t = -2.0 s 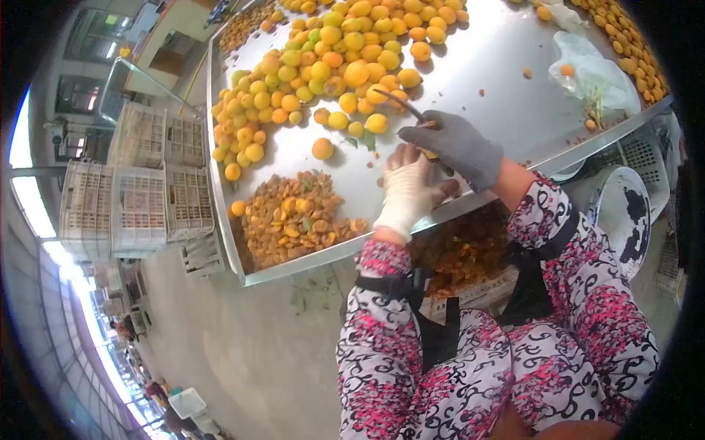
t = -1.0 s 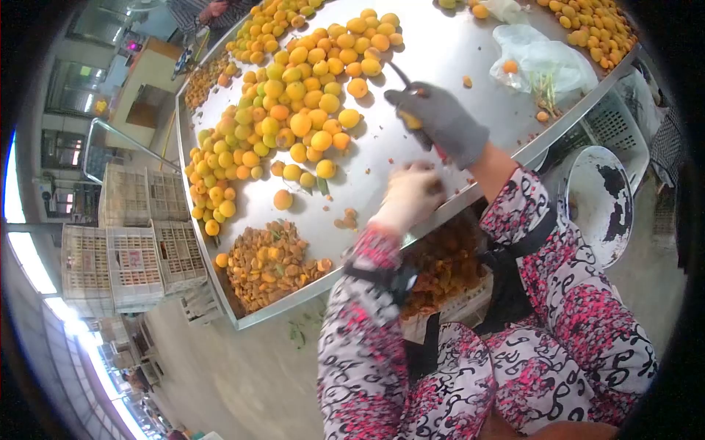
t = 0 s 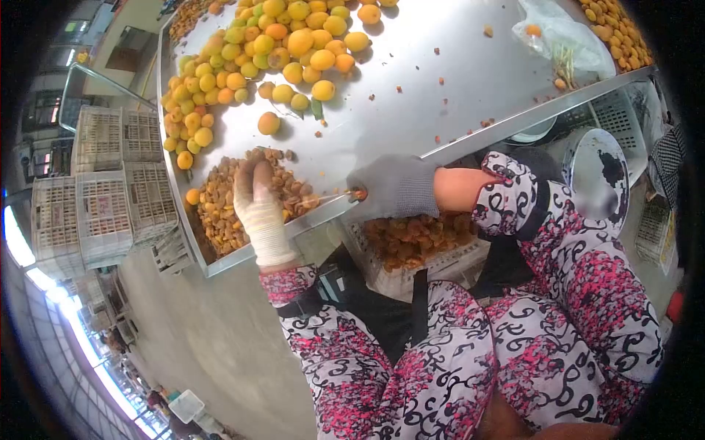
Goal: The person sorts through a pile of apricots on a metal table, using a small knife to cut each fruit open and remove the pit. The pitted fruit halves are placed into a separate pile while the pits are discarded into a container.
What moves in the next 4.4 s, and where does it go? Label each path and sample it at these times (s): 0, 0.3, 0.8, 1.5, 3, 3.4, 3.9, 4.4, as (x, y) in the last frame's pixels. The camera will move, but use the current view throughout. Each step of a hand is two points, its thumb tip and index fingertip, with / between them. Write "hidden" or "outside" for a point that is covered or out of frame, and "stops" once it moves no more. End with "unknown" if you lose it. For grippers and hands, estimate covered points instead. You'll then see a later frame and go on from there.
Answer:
red-handled curved pitting knife: (352, 195) (353, 180) (380, 81) (272, 149) (266, 151) (271, 143) (269, 145) (269, 149)
bunch of whole apricots: (314, 24) (314, 24) (314, 24) (314, 24) (347, 25) (344, 80) (362, 79) (365, 72)
left hand: (260, 166)/(258, 156) (258, 166)/(257, 157) (293, 167)/(297, 153) (292, 151)/(302, 155) (302, 173)/(287, 154) (296, 159)/(302, 153) (316, 170)/(299, 146) (292, 156)/(292, 155)
right hand: (352, 216)/(365, 194) (346, 206)/(363, 188) (341, 91)/(355, 114) outside outside (318, 45)/(305, 34) outside outside

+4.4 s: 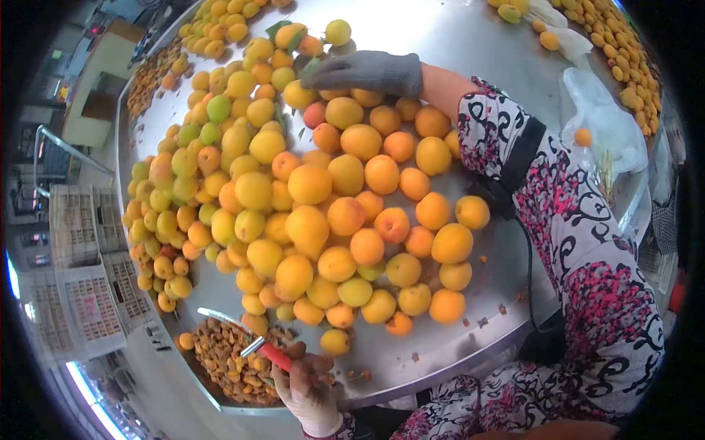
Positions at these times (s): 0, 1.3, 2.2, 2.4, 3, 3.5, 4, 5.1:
red-handled curved pitting knife: (268, 350) (350, 390) (379, 379) (383, 378) (652, 226) (395, 401) (397, 421) (358, 409)
bunch of whole apricots: (369, 220) (381, 306) stops
yellow-orange apricot: hidden hidden (357, 405) (370, 420) (322, 409) (337, 433) outside (312, 432)
left hand: (298, 364)/(294, 348) (387, 406)/(381, 391) (363, 429)/(334, 388) (386, 422)/(342, 419) (327, 426)/(301, 383) outside/(317, 410) outside/(304, 418) outside/(303, 407)
right hand: (319, 84)/(304, 85) (354, 419)/(345, 382) (350, 413)/(350, 375) (367, 375)/(343, 381) (635, 256)/(608, 241) (381, 426)/(382, 394) outside/(390, 414) (351, 434)/(355, 401)

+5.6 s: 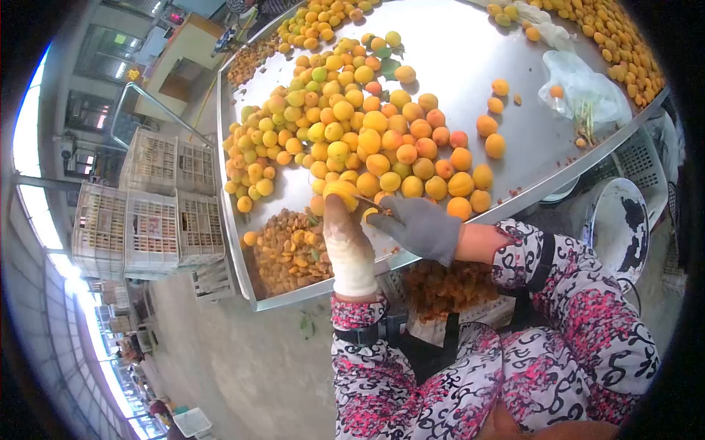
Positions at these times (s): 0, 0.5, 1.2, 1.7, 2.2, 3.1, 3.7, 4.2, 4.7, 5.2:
red-handled curved pitting knife: (380, 208) (374, 210) (406, 167) (396, 181) (415, 166) (425, 125) (426, 124) (412, 147) (417, 135) (362, 278)
yellow-orange apricot: (340, 197) (343, 200) (395, 203) (399, 193) (401, 183) (408, 208) (405, 221) (408, 213) (406, 219) (406, 207)
left hand: (332, 200)/(347, 180) (341, 201)/(349, 192) (411, 205)/(379, 179) (390, 200)/(378, 185) (390, 233)/(398, 229) (391, 196)/(409, 192) (388, 200)/(412, 199) (391, 195)/(411, 189) (391, 197)/(413, 205) (398, 208)/(411, 200)
right hand: (372, 225)/(380, 214) (368, 230)/(367, 217) (382, 203)/(380, 178) (370, 183)/(386, 179) (396, 150)/(384, 169) (398, 115)/(392, 137) (410, 108)/(431, 144) (376, 145)/(378, 155) (384, 141)/(379, 158) (367, 269)/(366, 256)

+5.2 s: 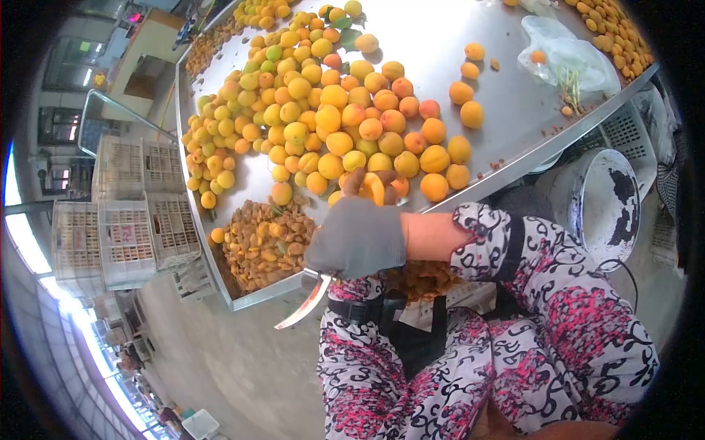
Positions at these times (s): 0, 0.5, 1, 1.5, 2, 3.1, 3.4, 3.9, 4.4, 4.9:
red-handled curved pitting knife: (328, 275) (346, 195) (380, 129) (377, 124) (365, 140) (362, 190) (352, 196) (354, 196) (352, 156) (355, 152)
yellow-orange apricot: (372, 189) (388, 216) (407, 249) hidden hidden hidden hidden hidden hidden hidden
small deep-orange apricot: (399, 187) (399, 187) (399, 187) (392, 182) (340, 179) (308, 197) (312, 188) (317, 188) (330, 177) (337, 184)
left hand: (363, 191)/(378, 180) (324, 182)/(337, 167) (407, 242)/(410, 226) (401, 194)/(380, 185) (344, 193)/(338, 162) (306, 203)/(306, 172) (298, 199)/(313, 167) (314, 197)/(316, 168) (349, 203)/(338, 179) (352, 197)/(336, 177)
right hand: (332, 265)/(330, 250) (354, 200)/(357, 186) (364, 153)/(381, 146) (358, 146)/(378, 142) (345, 164)/(348, 171) (345, 209)/(359, 200) (339, 208)/(351, 200) (338, 197)/(352, 218) (333, 175)/(341, 172) (336, 168)/(340, 163)

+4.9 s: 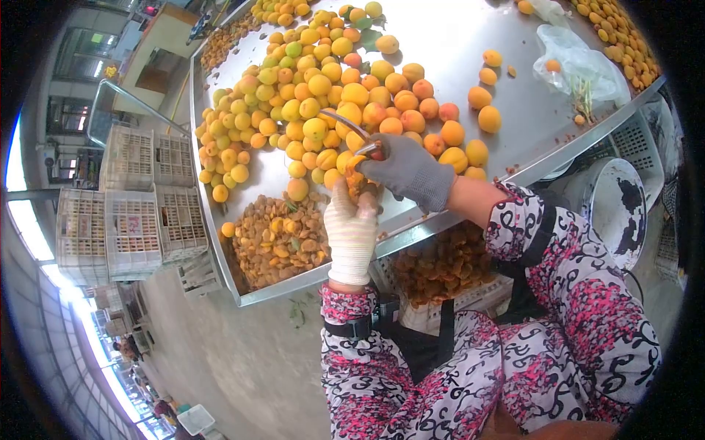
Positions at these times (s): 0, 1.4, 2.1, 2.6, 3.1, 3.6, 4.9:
red-handled curved pitting knife: (377, 151) (443, 186) (402, 152) (386, 148) (392, 136) (387, 163) (385, 184)
large orange apricot: hidden hidden (393, 183) (364, 175) (354, 188) (369, 196) (329, 182)
left hand: (370, 195)/(355, 175) (383, 235)/(384, 223) (378, 210)/(361, 173) (379, 192)/(342, 158) (377, 199)/(345, 161) (370, 206)/(371, 173) (338, 193)/(315, 160)
right hand: (357, 165)/(360, 161) (449, 201)/(456, 186) (399, 183)/(397, 180) (372, 164)/(381, 170) (379, 158)/(382, 166) (373, 177)/(394, 188) (375, 201)/(388, 190)

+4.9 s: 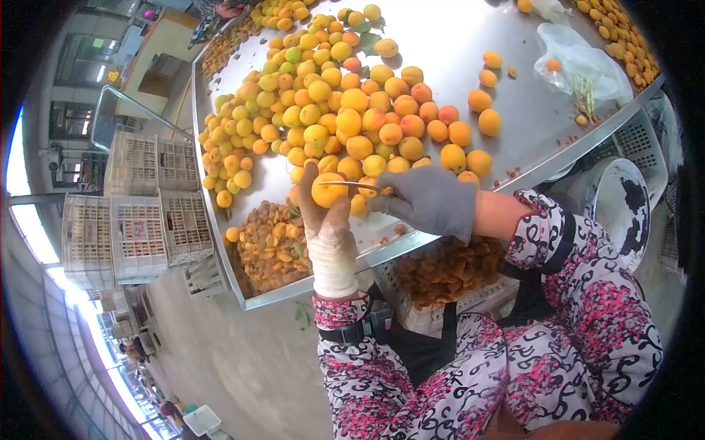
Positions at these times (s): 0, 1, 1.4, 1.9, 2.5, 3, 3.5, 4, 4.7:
red-handled curved pitting knife: (386, 190) (382, 187) (381, 189) (371, 205) (383, 164) (389, 165) (401, 126) (412, 116) (397, 118)
large orange apricot: (329, 189) (340, 183) (336, 180) (340, 191) (331, 196) (342, 200) (368, 206) (403, 206) (388, 202)
left hand: (339, 200)/(316, 167) (341, 193)/(334, 164) (320, 187)/(333, 163) (318, 185)/(346, 175) (330, 199)/(315, 183) (320, 192)/(339, 173) (333, 190)/(367, 175) (376, 188)/(402, 181) (362, 183)/(387, 183)
right hand: (376, 207)/(389, 195) (369, 203)/(377, 192) (366, 203)/(378, 198) (359, 215)/(369, 204) (363, 191)/(388, 207) (381, 201)/(367, 196) (379, 174)/(385, 184) (370, 114)/(375, 128) (368, 123)/(384, 146)

